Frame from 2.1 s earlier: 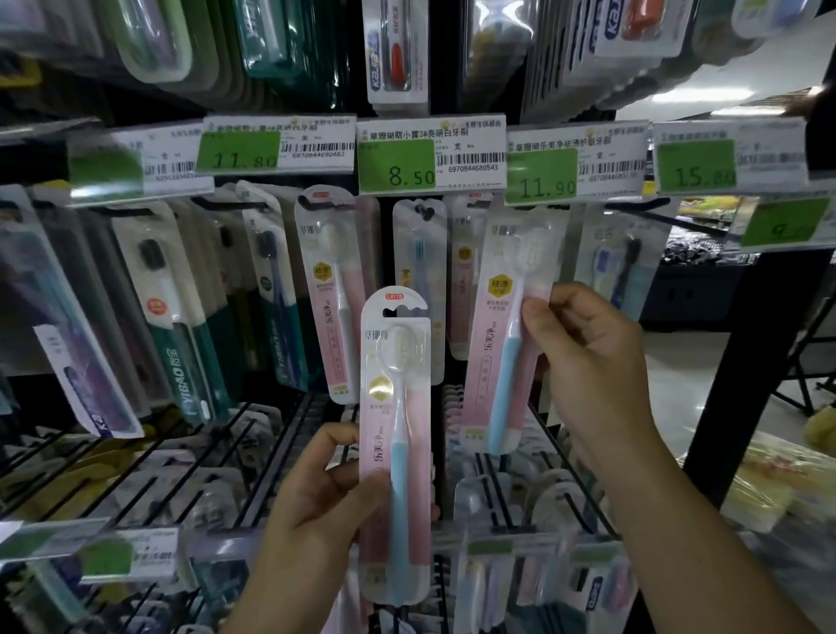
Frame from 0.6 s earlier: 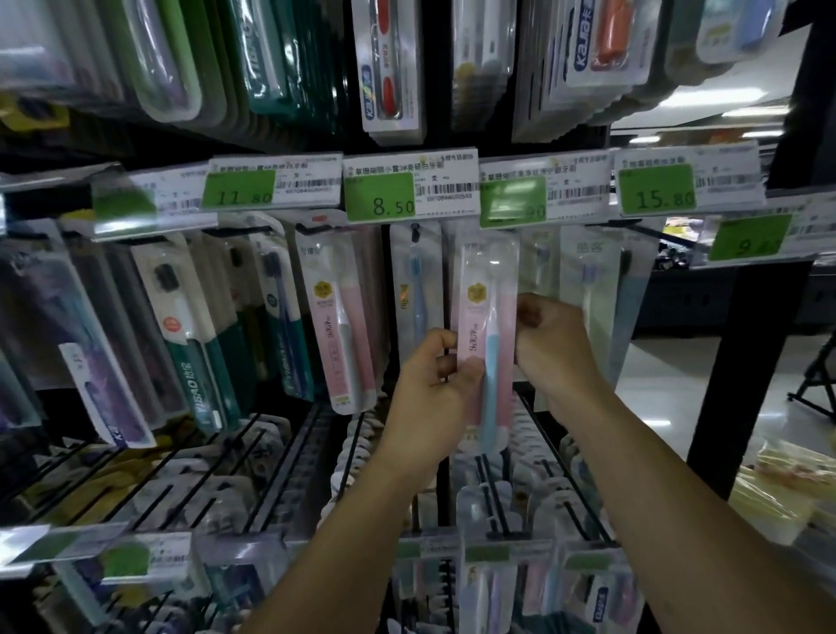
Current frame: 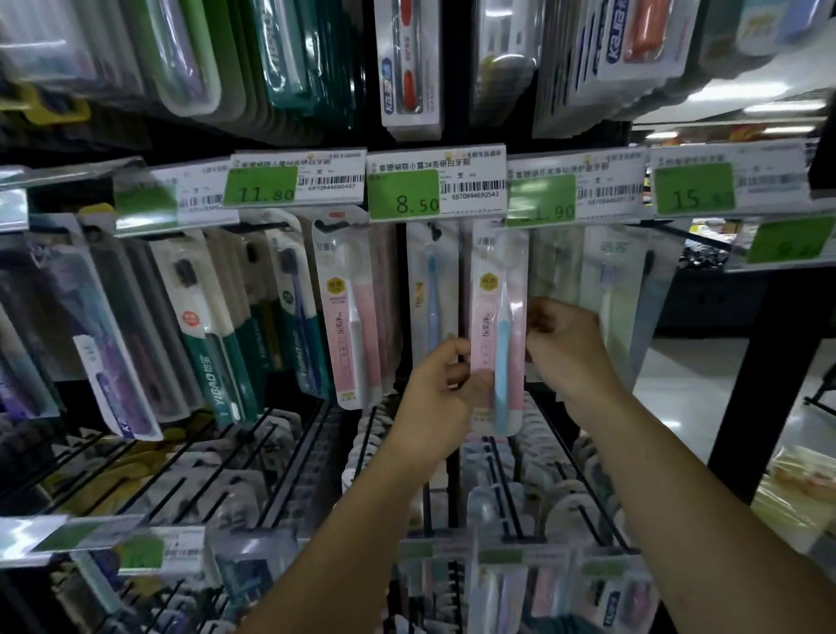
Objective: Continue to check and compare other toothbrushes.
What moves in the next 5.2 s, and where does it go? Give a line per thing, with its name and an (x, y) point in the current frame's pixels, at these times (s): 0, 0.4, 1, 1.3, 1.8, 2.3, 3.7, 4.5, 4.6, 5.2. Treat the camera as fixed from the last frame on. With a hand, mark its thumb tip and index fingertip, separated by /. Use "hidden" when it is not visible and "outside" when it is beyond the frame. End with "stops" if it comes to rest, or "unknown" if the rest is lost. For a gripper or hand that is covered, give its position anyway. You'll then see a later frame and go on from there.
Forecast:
blue toothbrush in pink pack: (498, 327) (497, 320) (488, 308) (482, 310) stops
grey toothbrush in pink pack: (350, 311) (350, 311) (350, 311) (350, 311) (345, 320) (368, 345) (502, 383) (523, 368) (516, 360) (528, 368)
left hand: (485, 370)/(496, 353) (484, 365)/(492, 357) (405, 436)/(411, 427) (273, 343)/(274, 339) (244, 235)/(257, 246) (243, 232)/(261, 227) unknown
right hand: (512, 325)/(501, 310) (515, 317)/(509, 305) (461, 339)/(487, 276) (359, 325)/(381, 302) (353, 326)/(351, 340) (388, 320)/(371, 323) (535, 372)/(520, 363) (543, 356)/(528, 350) (539, 347)/(527, 338) (559, 351)/(549, 345)

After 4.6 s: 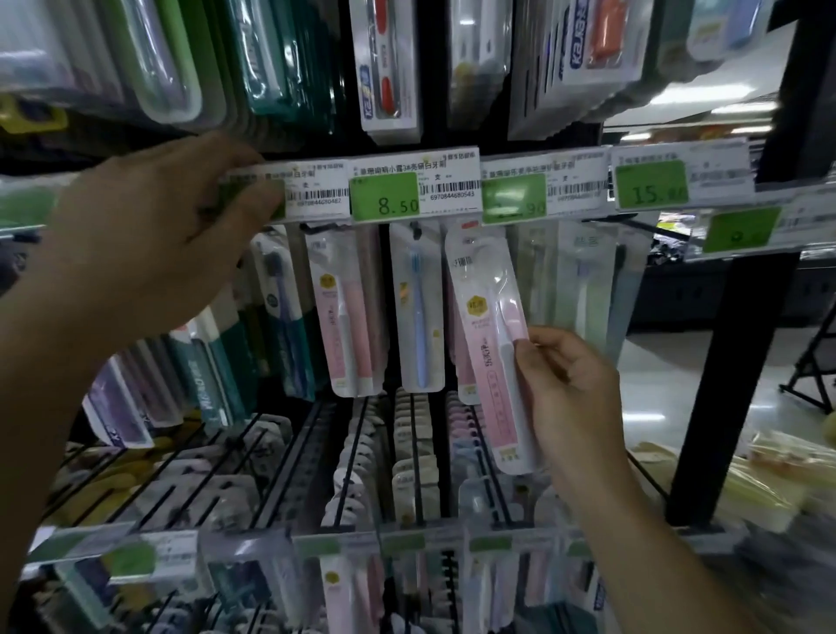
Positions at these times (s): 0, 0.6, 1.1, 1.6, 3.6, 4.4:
grey toothbrush in pink pack: (496, 350) (510, 355) (519, 345) (482, 320) (472, 303) (472, 303)
grey toothbrush in pink pack: (341, 310) (341, 310) (341, 310) (341, 310) (360, 341) (496, 385)
pink toothbrush in pink pack: hidden hidden hidden hidden (314, 311) (360, 304)
left hand: (266, 167)/(266, 156) (268, 172)/(255, 158) (260, 177)/(261, 151) (267, 171)/(256, 158) (289, 360)/(302, 350) (360, 370)/(361, 377)
right hand: (518, 338)/(507, 330) (536, 340)/(526, 333) (541, 337)/(529, 330) (499, 312)/(487, 307) (391, 328)/(379, 341) (520, 380)/(520, 383)

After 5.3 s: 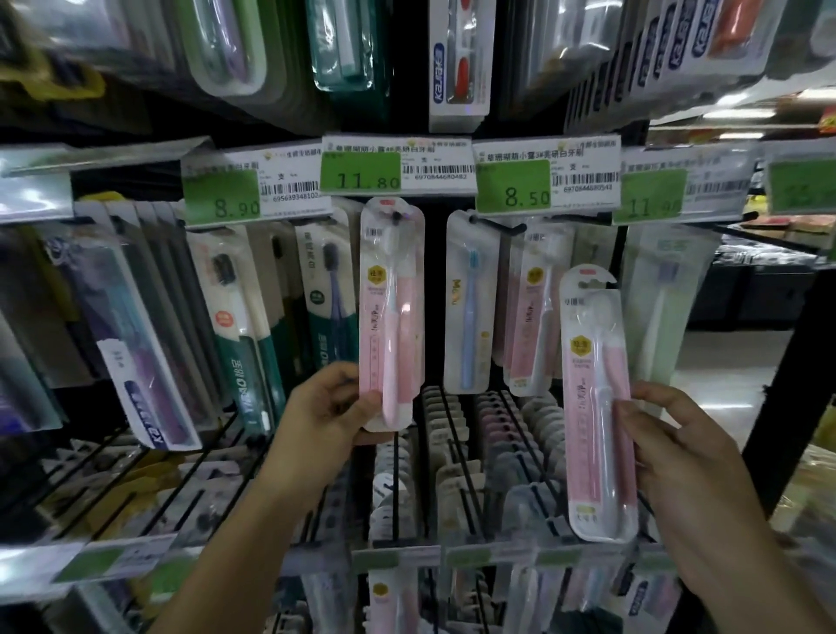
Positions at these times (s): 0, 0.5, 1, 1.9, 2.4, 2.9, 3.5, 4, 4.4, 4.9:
grey toothbrush in pink pack: (598, 405) (604, 409) (612, 400) (627, 420) (633, 413) (638, 348) (644, 350) (637, 363) (644, 360) (606, 358)
pink toothbrush in pink pack: (388, 314) (348, 322) (350, 353) (382, 388) (450, 411) (463, 407) (445, 410) (440, 414) (444, 415) (443, 405)
left hand: (377, 394)/(385, 379) (315, 409)/(325, 396) (318, 457)/(318, 424) (378, 476)/(362, 429) (463, 504)/(440, 480) (466, 494)/(452, 474) (432, 496)/(438, 481) (427, 496)/(434, 486) (436, 498)/(437, 484) (434, 482)/(436, 465)
right hand: (617, 403)/(610, 392) (617, 405)/(616, 385) (626, 403)/(618, 383) (638, 419)/(628, 403) (647, 412)/(635, 395) (642, 353)/(648, 336) (642, 343)/(651, 326) (640, 359)/(633, 348) (641, 361)/(640, 347) (606, 349)/(600, 342)

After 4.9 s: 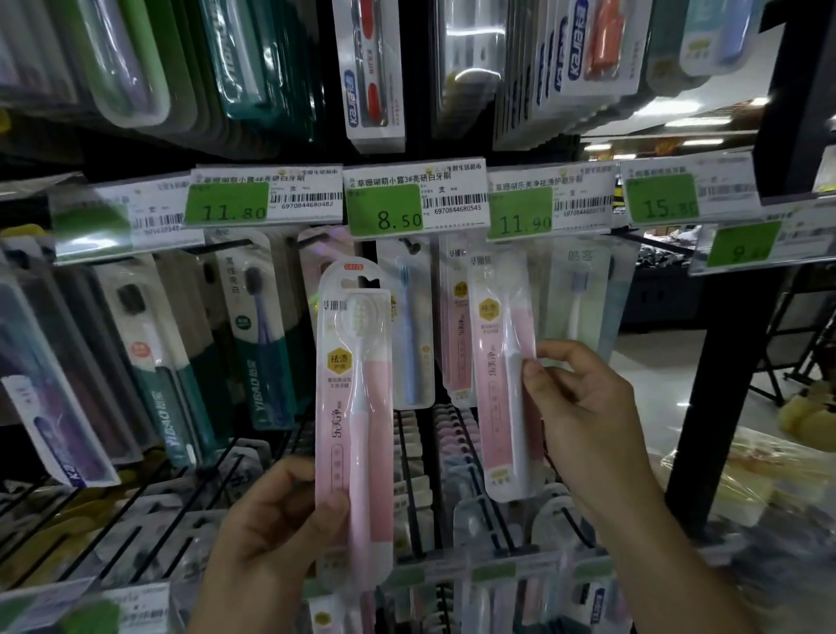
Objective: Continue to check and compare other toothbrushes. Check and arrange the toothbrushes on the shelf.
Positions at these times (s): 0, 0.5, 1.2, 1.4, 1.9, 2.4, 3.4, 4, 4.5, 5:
grey toothbrush in pink pack: (506, 370) (479, 331) (481, 324) (463, 300) hidden hidden hidden hidden hidden hidden
pink toothbrush in pink pack: (354, 425) (350, 431) (432, 426) (496, 412) (490, 373) (491, 372) (471, 334) (457, 330) (500, 344) (441, 335)
purple toothbrush in green and white pack: (261, 333) (261, 333) (261, 333) (261, 333) (261, 333) (261, 333) (261, 333) (282, 341) (265, 356) (260, 337)
left hand: (345, 505)/(351, 487) (338, 512)/(345, 504) (412, 516)/(421, 508) (467, 481)/(483, 481) (453, 436)/(472, 434) (461, 422)/(489, 417) (329, 382)/(334, 380) (241, 304)/(251, 306) (215, 312)/(218, 301) (226, 304)/(244, 311)
right hand: (521, 359)/(510, 353) (493, 322)/(479, 329) (491, 360)/(478, 361) (494, 358)/(494, 370) (478, 363)/(472, 361) (475, 367)/(473, 364) (496, 322)/(496, 309) (489, 306)/(483, 307) (518, 294)/(509, 294) (341, 339)/(356, 294)

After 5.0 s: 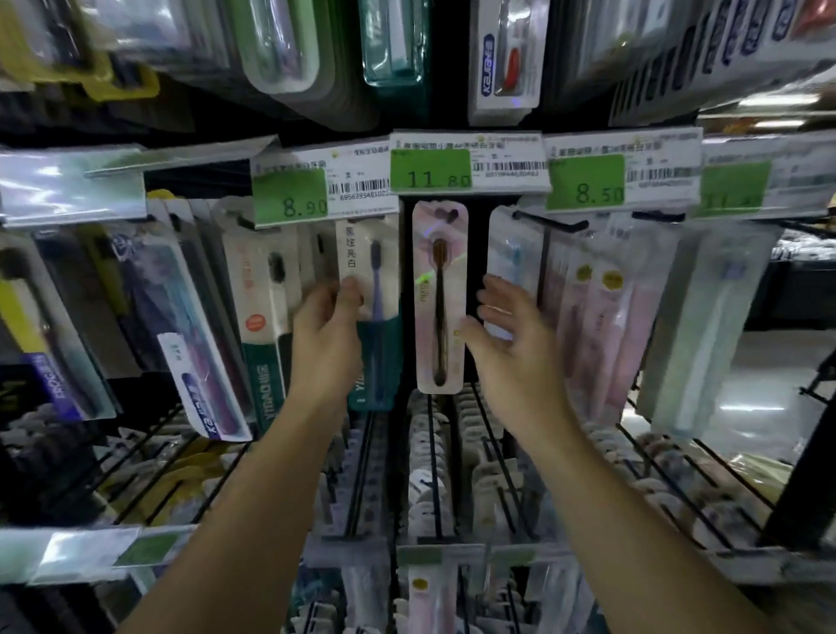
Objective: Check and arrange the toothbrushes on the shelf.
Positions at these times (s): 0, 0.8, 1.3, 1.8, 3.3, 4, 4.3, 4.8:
purple toothbrush in green and white pack: (372, 311) (372, 310) (373, 305) (361, 332) (358, 310) stops
brown toothbrush in iridescent pink pack: (440, 298) (440, 298) (440, 298) (440, 298) (438, 292) (444, 293) (442, 306) (449, 333)
left hand: (348, 277)/(366, 285) (333, 233)/(383, 245) (343, 223)/(382, 225) (336, 214)/(382, 223) (440, 244)/(437, 253) (409, 225)/(447, 234) (408, 232)/(455, 241) (402, 244)/(450, 239)
right hand: (462, 318)/(476, 273) (425, 273)/(420, 242) (398, 211)/(397, 228) (378, 214)/(339, 233) (465, 239)/(447, 245) (465, 213)/(436, 234) (463, 216)/(418, 240) (488, 226)/(441, 229)

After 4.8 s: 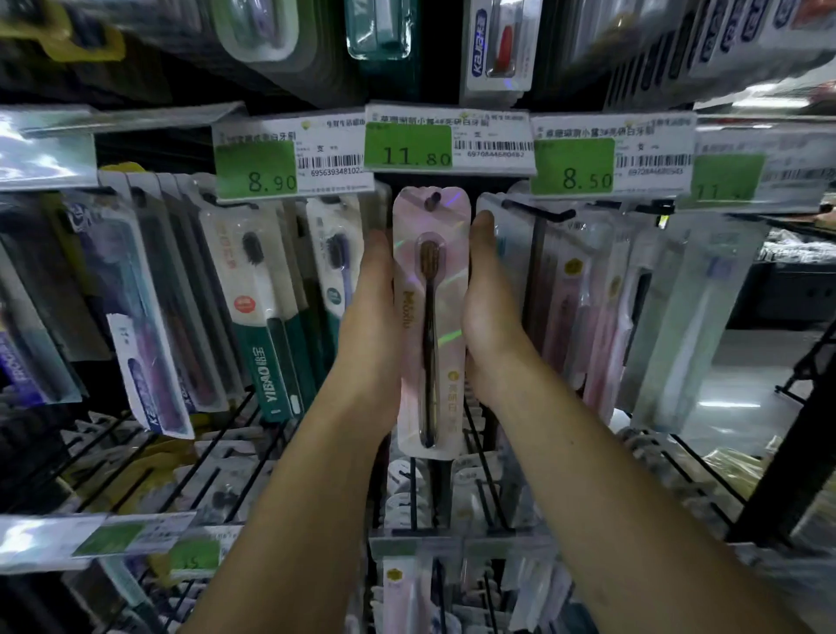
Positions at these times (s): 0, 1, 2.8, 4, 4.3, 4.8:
purple toothbrush in green and white pack: (337, 281) (337, 281) (345, 306) (330, 286) stops
small blue toothbrush in white pack: (508, 277) (508, 277) (514, 318) (504, 322) stops
white toothbrush in green and white pack: (261, 311) (261, 311) (261, 311) (261, 311) (281, 314) (287, 307)
left hand: (383, 227)/(434, 225) (422, 316)/(405, 254) (334, 312)/(340, 282) (60, 332)/(55, 299) (36, 252)/(111, 249) (69, 239)/(112, 219)
right hand: (474, 213)/(427, 215) (461, 320)/(468, 266) (546, 280)/(529, 261) (202, 309)/(231, 260) (301, 247)/(289, 246) (304, 222)/(282, 235)

